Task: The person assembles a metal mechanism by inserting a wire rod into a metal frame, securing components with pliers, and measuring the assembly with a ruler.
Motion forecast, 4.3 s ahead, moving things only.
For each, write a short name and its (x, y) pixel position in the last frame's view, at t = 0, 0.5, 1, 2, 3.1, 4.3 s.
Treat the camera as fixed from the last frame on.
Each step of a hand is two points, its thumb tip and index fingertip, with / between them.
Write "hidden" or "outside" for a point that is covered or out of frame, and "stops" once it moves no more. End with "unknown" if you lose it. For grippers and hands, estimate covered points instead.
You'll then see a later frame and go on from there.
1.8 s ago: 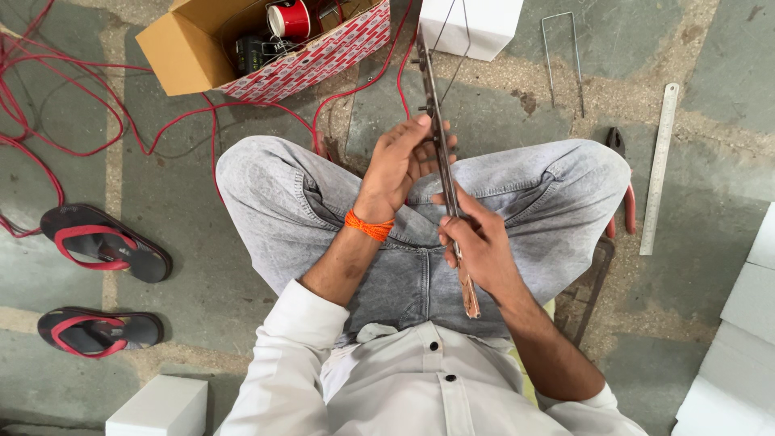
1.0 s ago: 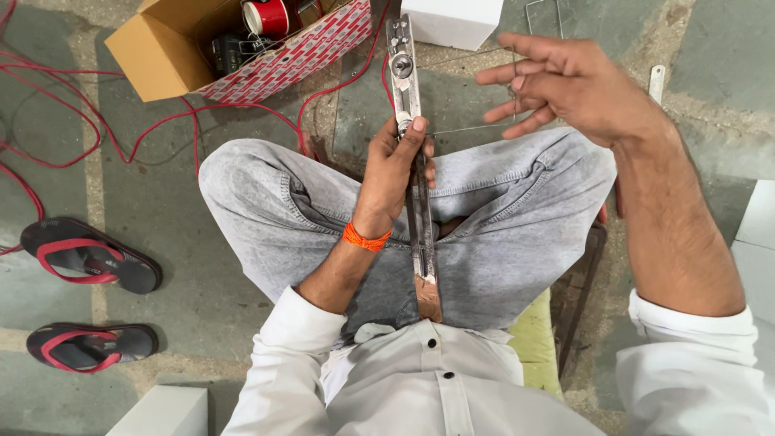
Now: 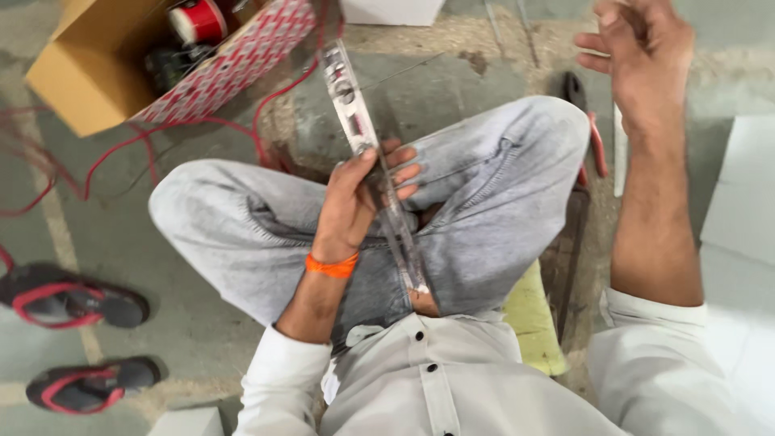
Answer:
slotted metal frame with rollers and taped end: (374, 170) (403, 150) (406, 155) (370, 195) (365, 185) (403, 222)
red-handled pliers: (585, 127) (571, 121) (596, 139) (506, 142) (507, 144) (501, 191)
left hand: (368, 146)/(395, 139) (377, 145)/(430, 168) (378, 142)/(427, 173) (323, 168)/(380, 228) (325, 168)/(376, 225) (373, 215)/(410, 255)
right hand: (599, 37)/(597, 34) (561, 137)/(579, 133) (602, 178)/(590, 147) (514, 164)/(540, 138) (501, 161)/(579, 108) (514, 220)/(530, 146)

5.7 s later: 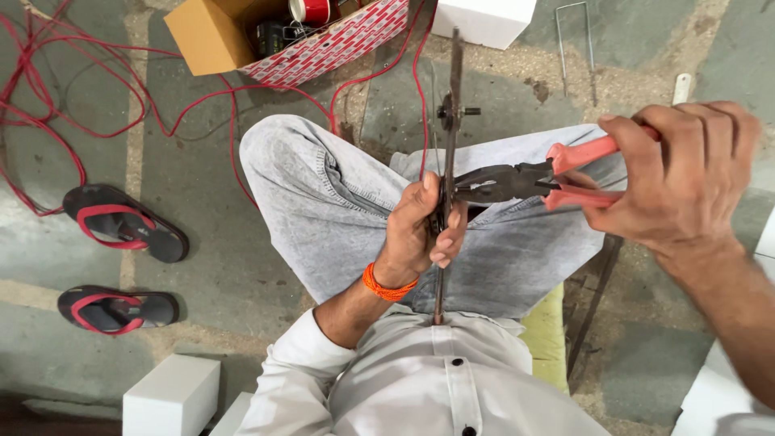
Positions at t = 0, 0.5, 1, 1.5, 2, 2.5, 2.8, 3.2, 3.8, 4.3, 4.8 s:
slotted metal frame with rollers and taped end: (447, 188) (453, 207) (472, 217) (457, 179) (442, 179) (438, 179) (432, 180) (425, 179) (442, 210) (454, 220) (432, 188)
red-handled pliers: (551, 178) (555, 193) (573, 205) (553, 177) (534, 186) (590, 134) (571, 125) (571, 124) (573, 158) (582, 170) (561, 131)
left hand: (421, 174)/(451, 222) (426, 199)/(458, 247) (444, 217)/(467, 260) (397, 154)/(436, 142) (413, 95)/(471, 141) (409, 105)/(445, 162) (397, 112)/(434, 170) (390, 114)/(428, 171) (414, 165)/(446, 207) (432, 176)/(462, 222) (402, 128)/(436, 184)
right hand: (548, 196)/(617, 126) (551, 216)/(626, 139) (578, 216)/(640, 152) (568, 205)/(609, 134) (552, 215)/(594, 184) (592, 162)/(602, 101) (586, 149)/(598, 78) (606, 115)/(642, 69) (566, 174)/(631, 98) (590, 198)/(618, 125) (562, 113)/(662, 49)

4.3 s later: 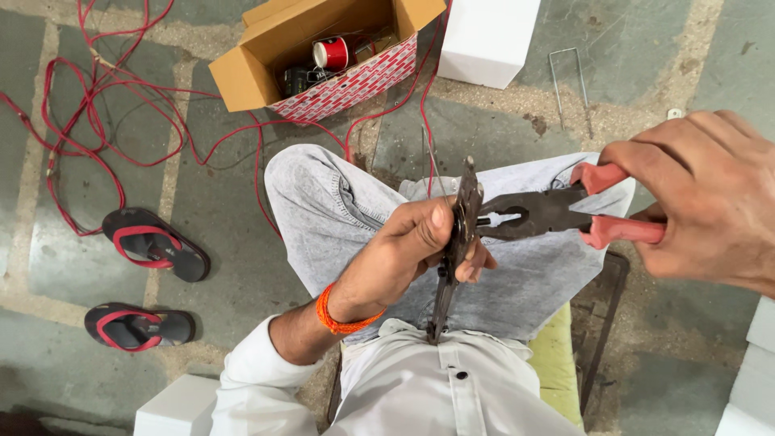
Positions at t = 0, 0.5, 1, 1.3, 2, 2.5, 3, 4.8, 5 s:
slotted metal frame with rollers and taped end: (455, 248) (437, 220) (431, 222) (437, 226) (445, 227) (478, 208) (454, 129) (487, 188) (494, 193)
red-handled pliers: (579, 208) (555, 172) (534, 148) (544, 158) (553, 168) (586, 181) (677, 162) (660, 169) (660, 169)
left hand: (435, 207)/(464, 251) (411, 166)/(441, 216) (400, 164)/(430, 212) (410, 174)/(440, 223) (420, 177)/(453, 227) (468, 245)/(490, 251) (473, 114)/(459, 135) (450, 175)/(460, 171) (470, 188)/(489, 200)
right hand: (589, 234)/(610, 167) (555, 156)/(638, 103) (528, 164)/(605, 93) (537, 181)/(609, 103) (562, 197)/(607, 125) (575, 207)/(579, 158) (658, 182)/(684, 177) (473, 251)/(473, 240) (488, 191)/(493, 187)

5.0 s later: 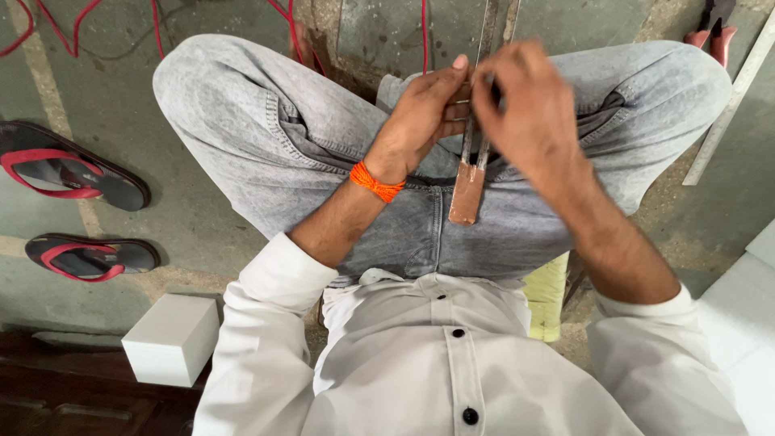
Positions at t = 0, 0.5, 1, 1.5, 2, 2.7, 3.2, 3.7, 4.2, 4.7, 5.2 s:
slotted metal frame with rollers and taped end: (488, 79) (496, 36) (492, 16) (485, 21) (488, 25) (495, 26) (483, 43) (476, 41) (481, 45) (485, 39) (473, 22)
left hand: (455, 69)/(478, 86) outside outside outside outside/(472, 3) (451, 28)/(452, 20) (481, 7)/(477, 4) outside/(478, 4) (466, 5)/(482, 3) (484, 8)/(490, 12) outside
right hand: (482, 78)/(488, 72) outside (484, 99)/(500, 51) (506, 14)/outside (510, 12)/outside (519, 3)/outside outside/(488, 15) outside/(495, 1) outside (524, 15)/outside outside

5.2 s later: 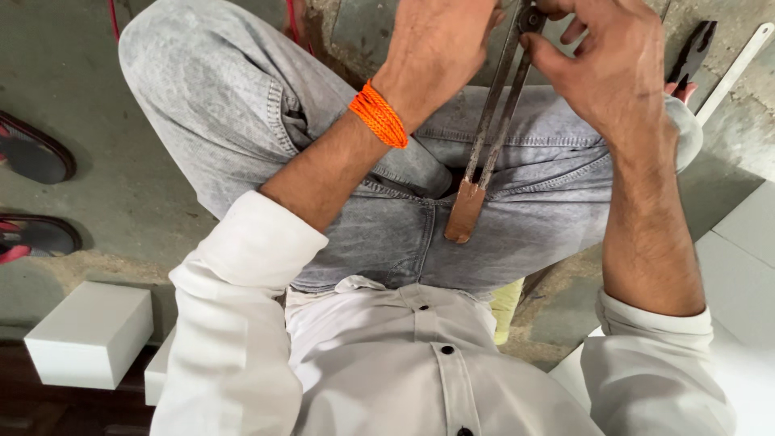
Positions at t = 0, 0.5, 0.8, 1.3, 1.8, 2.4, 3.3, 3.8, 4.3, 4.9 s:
slotted metal frame with rollers and taped end: (513, 61) (515, 56) (516, 55) (517, 60) (511, 67) (509, 66) (503, 62) (662, 36) outside outside
steel ruler: (719, 94) (719, 94) (719, 94) (719, 94) (719, 94) (719, 94) (719, 94) (667, 117) (702, 82) outside
left hand: (497, 15)/(495, 3) (493, 29)/(494, 6) (490, 21)/(494, 7) (491, 24)/(494, 20) (504, 12)/(489, 19) (494, 21)/(491, 51) (519, 33)/(519, 62) (671, 64)/(593, 82) outside outside
right hand: (539, 38)/(549, 16) (535, 36)/(549, 18) (537, 37)/(549, 16) (539, 43)/(552, 23) (535, 45)/(542, 21) (525, 46)/(536, 19) (575, 51)/(578, 25) (647, 121)/(657, 129) unknown

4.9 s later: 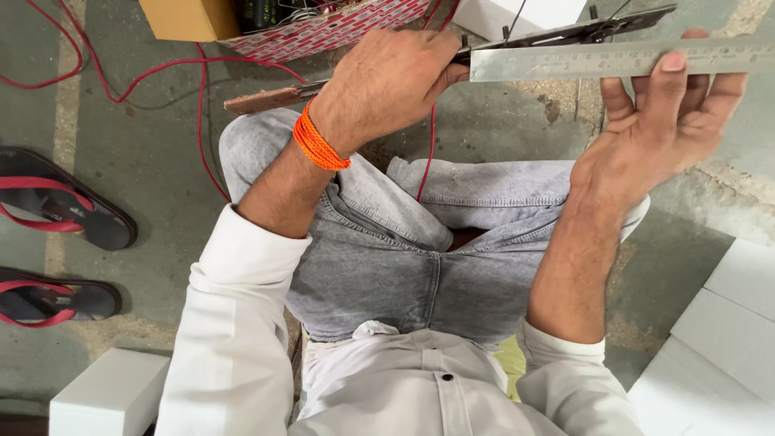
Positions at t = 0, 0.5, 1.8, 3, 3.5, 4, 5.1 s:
slotted metal frame with rollers and taped end: (458, 58) (458, 66) (512, 128) (499, 135) (499, 134) (499, 135) (501, 146)
steel ruler: (642, 59) (645, 60) (658, 92) (596, 94) (609, 96) (609, 99) (576, 142)
U-shaped bent wire rod: (523, 12) (522, 22) (492, 56) (466, 69) (468, 66) (469, 68) (481, 59)
left hand: (465, 74)/(442, 59) (464, 81)/(437, 72) (502, 146)/(475, 162) (494, 156)/(469, 168) (493, 156)/(466, 169) (493, 155)/(468, 165) (470, 168)/(478, 208)
right hand: (675, 65)/(726, 38) (681, 63)/(728, 36) (524, 161)/(566, 155) (502, 159)/(537, 160) (503, 160)/(540, 159) (503, 159)/(539, 159) (501, 174)/(491, 146)

